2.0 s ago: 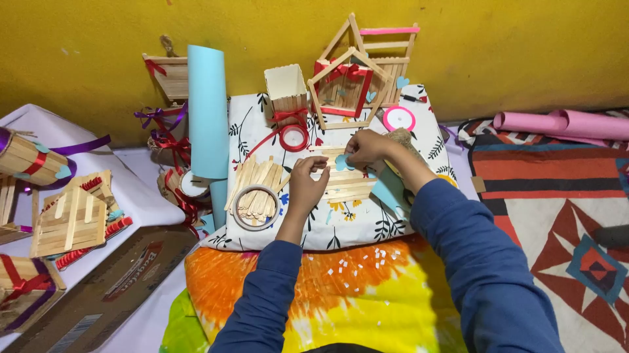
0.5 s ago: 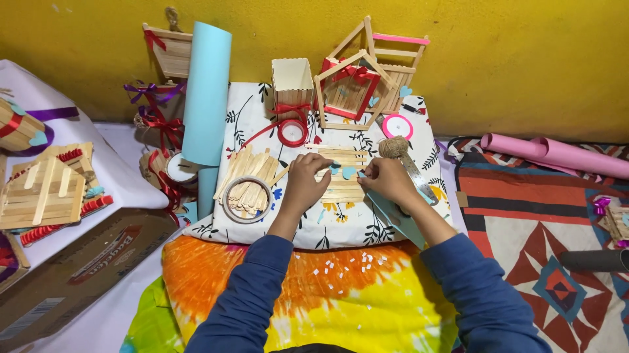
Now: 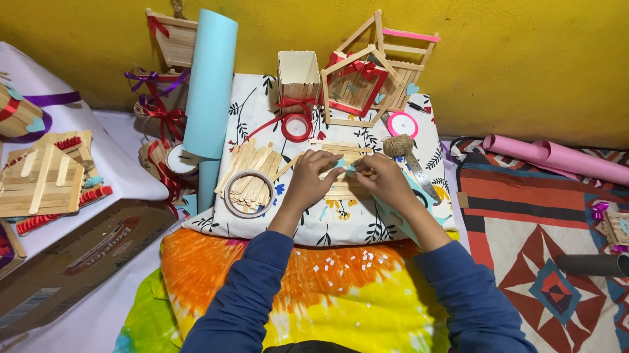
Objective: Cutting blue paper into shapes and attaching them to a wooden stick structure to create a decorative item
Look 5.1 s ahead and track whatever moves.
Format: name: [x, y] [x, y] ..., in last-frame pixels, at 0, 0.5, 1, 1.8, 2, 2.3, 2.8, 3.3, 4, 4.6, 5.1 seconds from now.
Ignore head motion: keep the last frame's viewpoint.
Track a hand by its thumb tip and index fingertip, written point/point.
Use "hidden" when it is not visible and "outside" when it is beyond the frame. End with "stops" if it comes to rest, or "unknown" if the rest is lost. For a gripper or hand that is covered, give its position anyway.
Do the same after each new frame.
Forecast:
blue paper sheet with heart cutouts: [401, 218] [401, 218] [401, 218] [401, 218] [401, 218] [401, 218] [401, 218] [438, 212] [402, 200] [422, 219] [392, 195]
black-handled scissors: [418, 197] [418, 197] [418, 197] [418, 197] [418, 197] [418, 197] [418, 197] [402, 187] [419, 185] [436, 193] [436, 193]
small blue paper heart: [348, 169] [338, 161] [317, 144] [273, 171] stops
left hand: [342, 170]/[343, 158] [332, 163]/[332, 166] [316, 151]/[315, 150] [338, 171]/[337, 154] [339, 172]/[338, 157] [340, 171]/[332, 157] [337, 168]/[333, 157] [378, 181]/[365, 187] [317, 190]/[318, 185] [351, 193]/[352, 207] [329, 168]/[329, 190]
right hand: [358, 177]/[358, 173] [349, 163]/[350, 158] [324, 148]/[322, 141] [358, 177]/[359, 168] [354, 179]/[356, 172] [371, 180]/[373, 176] [377, 186]/[384, 167] [393, 207]/[407, 191] [411, 202]/[414, 184] [379, 202]/[377, 190] [359, 194]/[350, 181]

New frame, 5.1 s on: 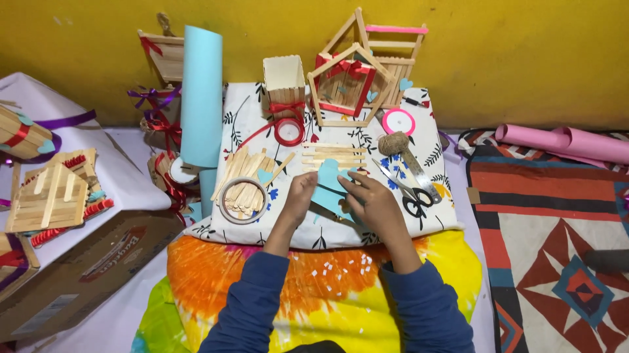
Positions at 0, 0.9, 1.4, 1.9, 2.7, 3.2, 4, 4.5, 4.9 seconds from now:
blue paper sheet with heart cutouts: [334, 194] [338, 220] [332, 213] [331, 215] [326, 218] [330, 209] [334, 207] [334, 215] [333, 213]
left hand: [315, 169]/[318, 191] [336, 189]/[333, 191] [335, 185]/[332, 183] [337, 186]/[335, 185] [338, 184]/[331, 198] [335, 181]/[331, 188] [331, 176]/[325, 189] [344, 196]/[335, 188] [341, 195]/[335, 181]
right hand: [348, 194]/[338, 180] [353, 190]/[354, 184] [350, 193]/[350, 179] [353, 188]/[346, 194] [349, 193]/[348, 190] [346, 189]/[346, 189] [346, 190]/[346, 188] [350, 181]/[350, 179] [350, 196]/[351, 197]

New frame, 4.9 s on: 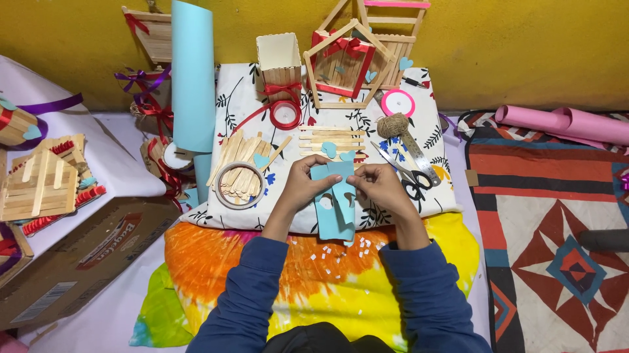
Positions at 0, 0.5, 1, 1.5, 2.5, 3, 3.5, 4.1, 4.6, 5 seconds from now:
blue paper sheet with heart cutouts: [334, 201] [340, 163] [314, 156] [314, 149] [304, 155] [303, 158] [301, 156] [302, 154] [302, 151] [303, 159]
left hand: [341, 181]/[334, 167] [297, 150]/[324, 156] [346, 143]/[324, 170] [332, 163]/[327, 162] [333, 161]/[327, 178] [332, 161]/[318, 169] [332, 161]/[316, 168] [331, 163]/[316, 169] [327, 160]/[323, 170] [332, 168]/[323, 175]
right hand: [350, 182]/[350, 183] [360, 156]/[363, 163] [352, 157]/[349, 159] [345, 161]/[346, 159] [338, 161]/[341, 157] [339, 164]/[344, 160] [339, 166]/[350, 156] [337, 167]/[340, 161] [337, 164]/[339, 162] [340, 160]/[341, 159]

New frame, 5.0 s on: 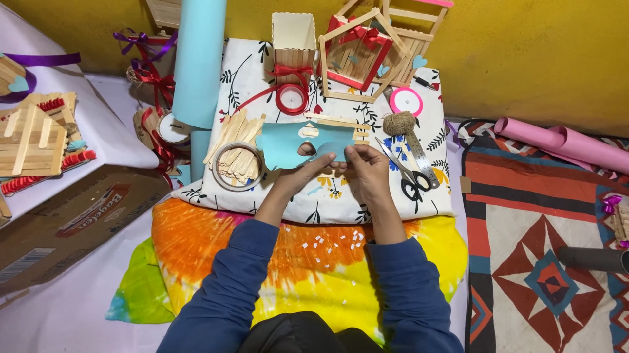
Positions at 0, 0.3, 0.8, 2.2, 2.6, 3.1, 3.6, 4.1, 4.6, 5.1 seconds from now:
blue paper sheet with heart cutouts: [307, 144] [307, 140] [308, 138] [309, 137] [305, 132] [303, 130] [305, 136] [306, 136] [304, 139] [304, 132]
left hand: [337, 157]/[327, 163] [336, 150]/[335, 159] [332, 149]/[323, 160] [328, 146]/[319, 159] [287, 137]/[303, 140] [329, 136]/[319, 144] [322, 159]/[316, 146] [329, 152]/[320, 147] [325, 150]/[314, 146] [324, 143]/[310, 140]
right hand: [345, 150]/[345, 149] [345, 152]/[347, 148] [344, 155]/[347, 149] [346, 153]/[354, 150] [335, 177]/[333, 177] [335, 162]/[327, 159] [343, 149]/[341, 154] [343, 151]/[345, 148] [341, 154]/[342, 152] [339, 147]/[340, 150]

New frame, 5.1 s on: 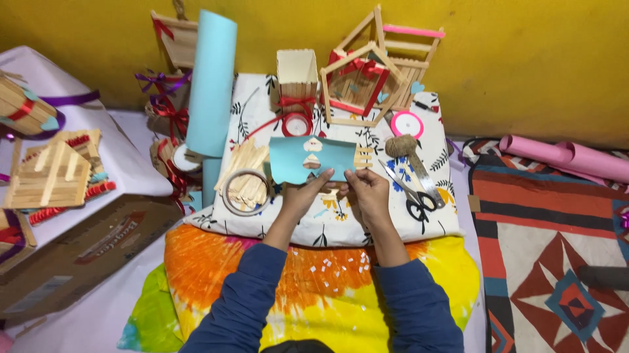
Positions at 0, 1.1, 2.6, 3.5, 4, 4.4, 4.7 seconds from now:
blue paper sheet with heart cutouts: [312, 160] [321, 154] [313, 165] [324, 151] [305, 160] [310, 161] [315, 162]
small blue paper heart: hidden hidden hidden hidden [361, 181] [358, 181] [351, 171]
left hand: [331, 169]/[318, 166] [331, 159]/[328, 172] [352, 164]/[340, 188] [326, 161]/[334, 176] [331, 158]/[323, 169] [335, 163]/[329, 173] [340, 169]/[337, 173]
right hand: [345, 172]/[346, 175] [351, 172]/[351, 172] [349, 171]/[343, 183] [355, 172]/[352, 180] [378, 177]/[379, 166] [361, 183]/[362, 180] [356, 174]/[359, 172]

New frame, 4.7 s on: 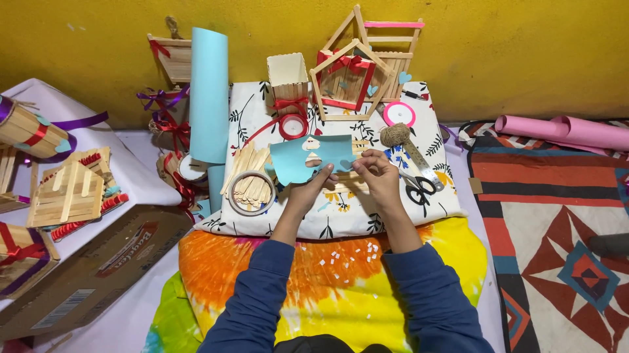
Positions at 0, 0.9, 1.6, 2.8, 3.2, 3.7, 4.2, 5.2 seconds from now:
blue paper sheet with heart cutouts: [311, 158] [311, 159] [310, 162] [308, 160] [307, 162] [294, 162] [305, 174] [316, 181]
black-handled scissors: [410, 179] [410, 179] [410, 179] [410, 179] [413, 180] [399, 177] [358, 200] [358, 191]
small blue paper heart: [346, 164] [341, 170] [338, 174] [338, 170] [339, 165] [342, 161] [345, 157] [355, 162]
left hand: [334, 162]/[333, 167] [336, 169]/[333, 173] [339, 167]/[337, 178] [341, 167]/[336, 179] [338, 169]/[336, 176] [325, 165]/[318, 169] [336, 164]/[327, 173] [352, 174]/[348, 186]
right hand: [351, 166]/[354, 164] [344, 168]/[349, 161] [341, 171]/[344, 168] [344, 172]/[348, 165] [424, 196]/[430, 189] [396, 186]/[402, 180] [347, 222]/[337, 222] [350, 221]/[343, 214]

